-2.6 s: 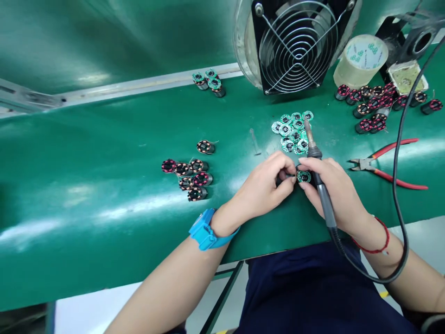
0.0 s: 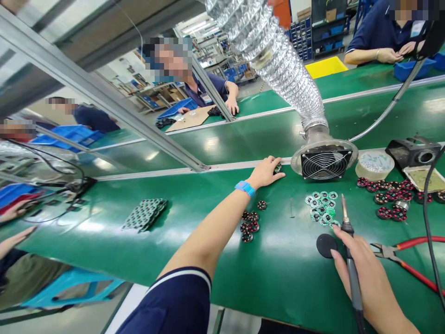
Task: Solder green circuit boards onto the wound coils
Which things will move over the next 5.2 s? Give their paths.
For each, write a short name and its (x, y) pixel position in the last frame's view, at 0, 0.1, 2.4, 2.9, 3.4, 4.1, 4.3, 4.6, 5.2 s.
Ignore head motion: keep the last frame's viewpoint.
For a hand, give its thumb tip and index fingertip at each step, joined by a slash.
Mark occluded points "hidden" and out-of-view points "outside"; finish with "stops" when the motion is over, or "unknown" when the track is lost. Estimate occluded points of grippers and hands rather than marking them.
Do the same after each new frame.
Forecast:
soldering iron: (351, 260) (350, 255) hidden (381, 254) (372, 260) (359, 269) (360, 265) (367, 257) (354, 258)
bunch of coils topped with green boards: hidden hidden (253, 151) (232, 165) stops
copper-wound coil: (247, 238) (247, 238) (247, 238) (247, 238) (253, 234) (339, 257) (340, 260) (343, 252) (335, 255)
left hand: (284, 175)/(281, 162) (285, 167)/(283, 162) (253, 148)/(249, 144) (242, 231)/(247, 219) (254, 246)/(257, 241) (333, 260)/(326, 251) (335, 257)/(326, 265) (317, 224)/(313, 233) (327, 247)/(322, 256)

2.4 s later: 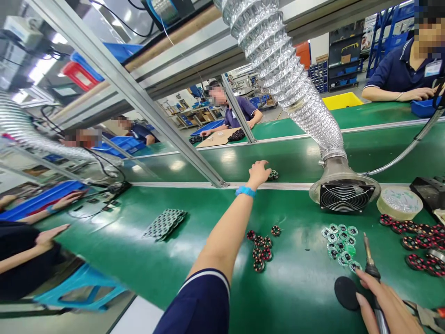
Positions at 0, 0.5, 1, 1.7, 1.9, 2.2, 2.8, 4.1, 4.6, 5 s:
soldering iron: hidden (419, 315) (408, 322) (393, 332) (394, 326) (401, 317) (385, 315) (370, 300) (375, 304) (369, 302)
bunch of coils topped with green boards: (273, 174) (255, 188) stops
copper-wound coil: (259, 265) (259, 265) (264, 264) (365, 311) (366, 316) (369, 304) (358, 306) (354, 294) (350, 295) (346, 288)
left hand: (272, 170)/(269, 166) (256, 257)/(261, 244) (266, 277)/(269, 272) (358, 313)/(349, 298) (360, 310)/(350, 317) (339, 262)/(334, 272) (351, 293)/(345, 305) (334, 253)/(337, 244) (343, 272)/(345, 256) (338, 281)/(342, 253)

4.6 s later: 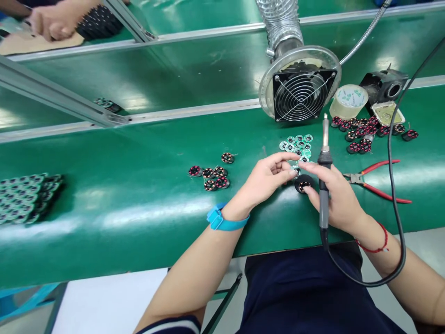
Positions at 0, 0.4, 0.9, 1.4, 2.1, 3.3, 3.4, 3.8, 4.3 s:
soldering iron: (324, 184) (319, 185) (337, 180) (329, 182) (323, 183) (308, 188) (313, 186) (324, 180) (319, 183)
round green circuit board: (296, 168) (301, 160) (316, 179) (308, 184) (308, 183) hidden hidden (308, 184) (304, 182)
left hand: (298, 172)/(299, 160) (294, 180)/(296, 158) (301, 193)/(306, 185) (306, 193)/(306, 188) (294, 185)/(301, 181) (298, 184)/(298, 188) stops
right hand: (307, 189)/(300, 169) (302, 185)/(297, 165) (316, 189)/(321, 164) (309, 194)/(311, 170) (305, 191)/(301, 172) (309, 188)/(290, 176) (310, 188)/(292, 174) (305, 190)/(301, 170) (308, 186)/(300, 174)

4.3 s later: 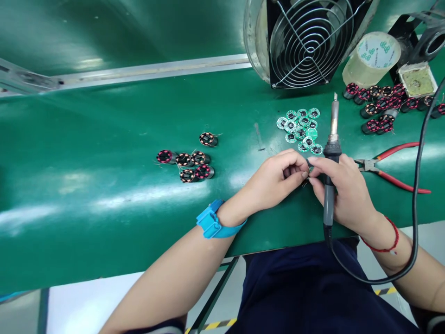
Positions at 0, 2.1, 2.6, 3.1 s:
soldering iron: (330, 174) hidden hidden (368, 189)

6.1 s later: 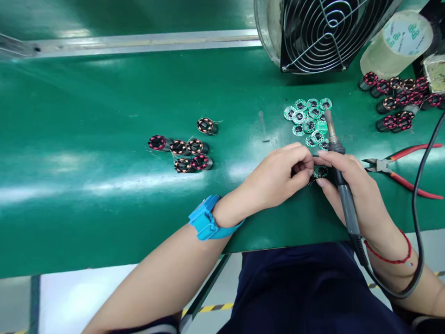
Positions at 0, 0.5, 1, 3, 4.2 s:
soldering iron: (341, 176) (340, 179) (344, 188) (389, 181) (339, 183)
left hand: (304, 171)/(309, 176) (307, 177)/(310, 179) (313, 173)/(312, 180) (302, 172)/(307, 180) (307, 174)/(312, 181)
right hand: (320, 180)/(316, 153) (321, 179)/(315, 153) (328, 189)/(314, 172) (361, 186)/(381, 146) (320, 182)/(315, 156)

